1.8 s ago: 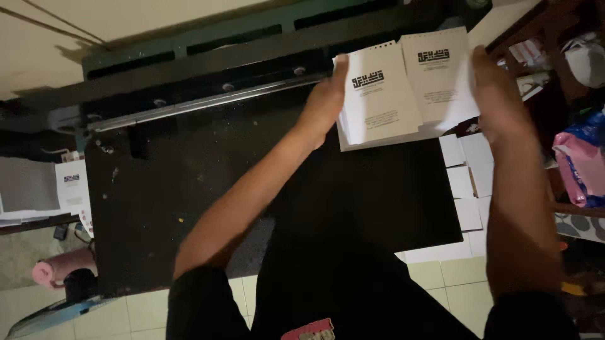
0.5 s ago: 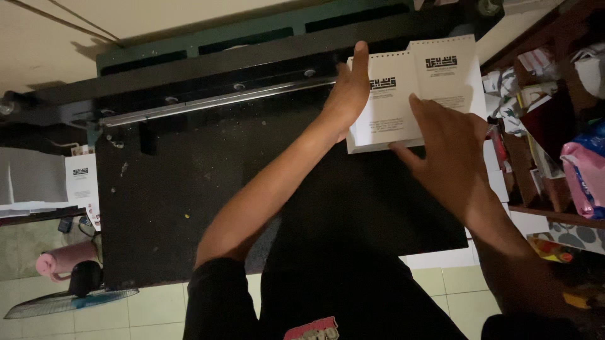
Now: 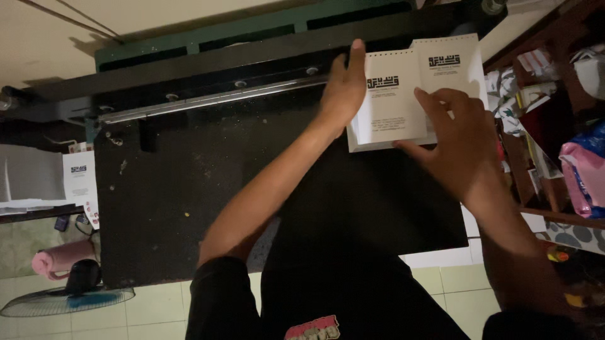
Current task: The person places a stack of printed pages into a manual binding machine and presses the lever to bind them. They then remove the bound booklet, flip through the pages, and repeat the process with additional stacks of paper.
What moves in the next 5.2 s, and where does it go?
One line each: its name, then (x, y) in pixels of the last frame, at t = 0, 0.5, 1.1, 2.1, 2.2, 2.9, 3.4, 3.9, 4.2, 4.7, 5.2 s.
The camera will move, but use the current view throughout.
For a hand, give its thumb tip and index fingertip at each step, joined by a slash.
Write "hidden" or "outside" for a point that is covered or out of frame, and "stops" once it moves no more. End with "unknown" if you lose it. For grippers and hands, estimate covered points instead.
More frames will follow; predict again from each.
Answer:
left hand: (356, 45)/(343, 61) (340, 55)/(369, 85) (341, 55)/(353, 93) (354, 89)/(357, 73) (357, 88)/(376, 83) (360, 87)/(353, 78) (481, 23)/(450, 49) (457, 52)/(465, 49) (465, 48)/(481, 41) (495, 38)/(460, 42) (497, 38)/(457, 59)
right hand: (402, 149)/(422, 97) (375, 178)/(385, 185) (383, 169)/(370, 160) (492, 87)/(472, 94) (487, 97)/(485, 88) (423, 147)/(447, 86) (504, 150)/(495, 140) (488, 142)/(439, 139) (497, 128)/(439, 129) (502, 124)/(438, 120) (501, 103)/(467, 93)

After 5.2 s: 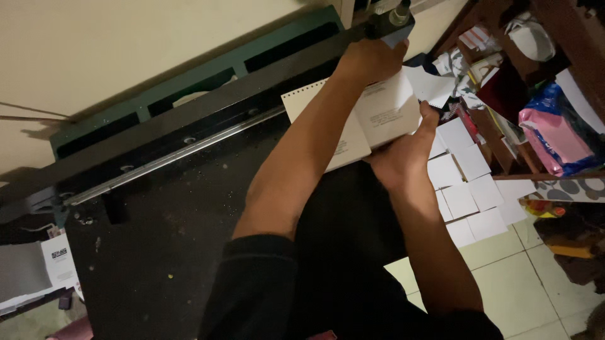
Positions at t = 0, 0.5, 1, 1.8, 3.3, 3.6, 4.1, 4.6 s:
thick stack of printed pages: (60, 261) (60, 261) (60, 261) (60, 261) (60, 261) (60, 261) (62, 214) (76, 233)
left hand: (409, 46)/(385, 68) (413, 49)/(387, 77) (377, 37)/(392, 35) (290, 135)/(280, 113) (192, 240)/(205, 216) (121, 306)/(133, 285) outside (47, 286)/(77, 272)
right hand: (422, 110)/(391, 107) (422, 113)/(393, 107) (486, 144)/(454, 134) (407, 83)/(378, 83) (373, 182)/(375, 164) (210, 267)/(209, 247) (61, 220)/(61, 194) (81, 217)/(100, 201)

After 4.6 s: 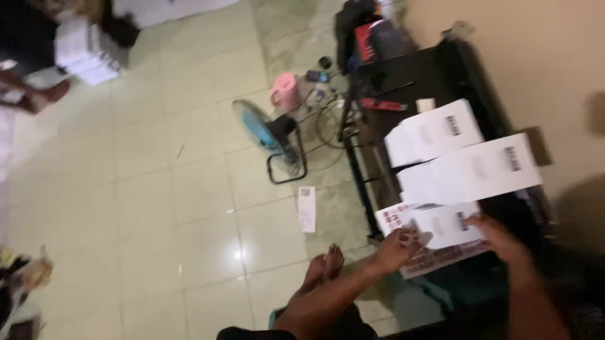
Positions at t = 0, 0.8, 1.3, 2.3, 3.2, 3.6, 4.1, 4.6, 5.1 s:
thick stack of printed pages: (444, 226) (386, 205) (381, 212) outside outside outside outside outside (493, 328)
left hand: (421, 247)/(406, 238) (381, 215)/(357, 217) (378, 221)/(363, 213) outside outside outside outside outside outside/(495, 327)
right hand: (461, 225)/(466, 225) (386, 200)/(399, 201) (378, 210)/(398, 199) outside outside outside outside outside outside

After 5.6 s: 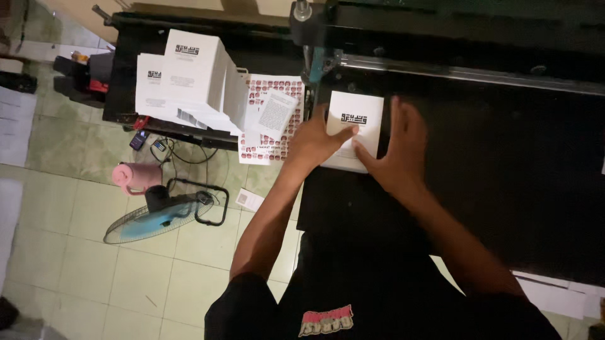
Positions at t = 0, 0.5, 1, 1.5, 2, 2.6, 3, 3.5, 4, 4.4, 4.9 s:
thin page bundle with title cover: hidden hidden hidden (365, 126) (458, 172) (468, 180) (465, 179) (426, 120) (407, 98) (411, 93) (413, 89)
left hand: (357, 134)/(327, 112) (306, 123)/(303, 122) (290, 153)/(302, 148) (317, 167)/(325, 162) (461, 188)/(448, 171) (470, 186)/(461, 180) (467, 183)/(458, 177) (432, 142)/(408, 135) (426, 151)/(406, 148) (431, 133)/(407, 118) (434, 135)/(403, 111)
right hand: (357, 152)/(390, 115) (350, 174)/(347, 164) (351, 170)/(347, 159) (380, 151)/(370, 146) (472, 204)/(485, 176) (465, 186)/(472, 182) (465, 186)/(471, 178) (451, 142)/(457, 126) (426, 117)/(436, 104) (426, 111)/(436, 97) (429, 106)/(437, 94)

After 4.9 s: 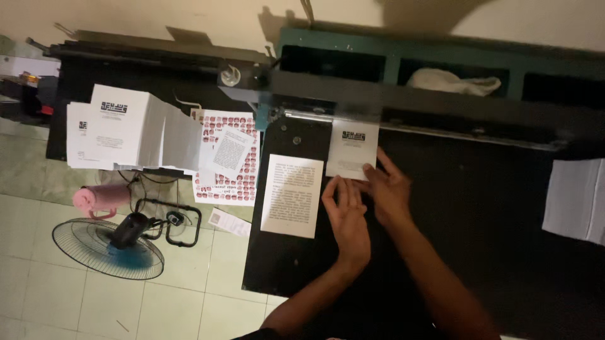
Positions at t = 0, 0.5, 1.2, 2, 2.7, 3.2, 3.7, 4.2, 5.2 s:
thin page bundle with title cover: (353, 148) (352, 147) (365, 158) (484, 228) stops
thin bundle of text pages: hidden hidden hidden hidden (280, 207) (307, 189) (380, 245) (368, 253) (371, 234)
left hand: (367, 207)/(337, 178) (366, 203)/(348, 182) (368, 229)/(361, 208) (354, 257)/(361, 247) (353, 248)/(355, 249) (345, 247)/(356, 232) (362, 260)/(363, 252) (353, 253)/(350, 249) (355, 245)/(350, 236)
right hand: (367, 169)/(378, 152) (367, 170)/(377, 151) (383, 191)/(394, 174) (341, 249)/(344, 235) (284, 250)/(277, 240) (351, 222)/(345, 211) (381, 258)/(403, 236) (365, 252)/(370, 250) (374, 246)/(377, 239)

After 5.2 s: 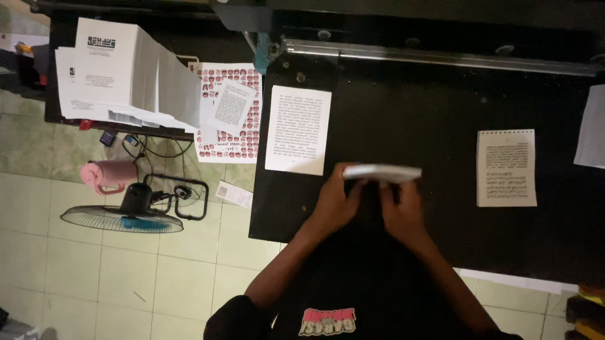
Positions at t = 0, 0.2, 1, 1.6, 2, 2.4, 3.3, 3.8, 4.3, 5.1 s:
thin bundle of text pages: (382, 173) (380, 148) (359, 86) (360, 82) stops
left hand: (364, 186)/(359, 177) (377, 177)/(362, 160) (364, 135)/(336, 119) (368, 135)/(338, 116) (407, 128)/(402, 104) (387, 76)/(366, 63) (375, 66)/(362, 53) (384, 109)/(375, 99) (351, 117)/(354, 118) (360, 116)/(357, 114)
right hand: (385, 187)/(388, 179) (396, 183)/(415, 160) (375, 112)/(390, 96) (376, 108)/(389, 93) (373, 98)/(379, 85) (381, 103)/(389, 90) (385, 108)/(390, 102) (380, 104)/(388, 88) (376, 105)/(390, 85) (378, 102)/(391, 83)

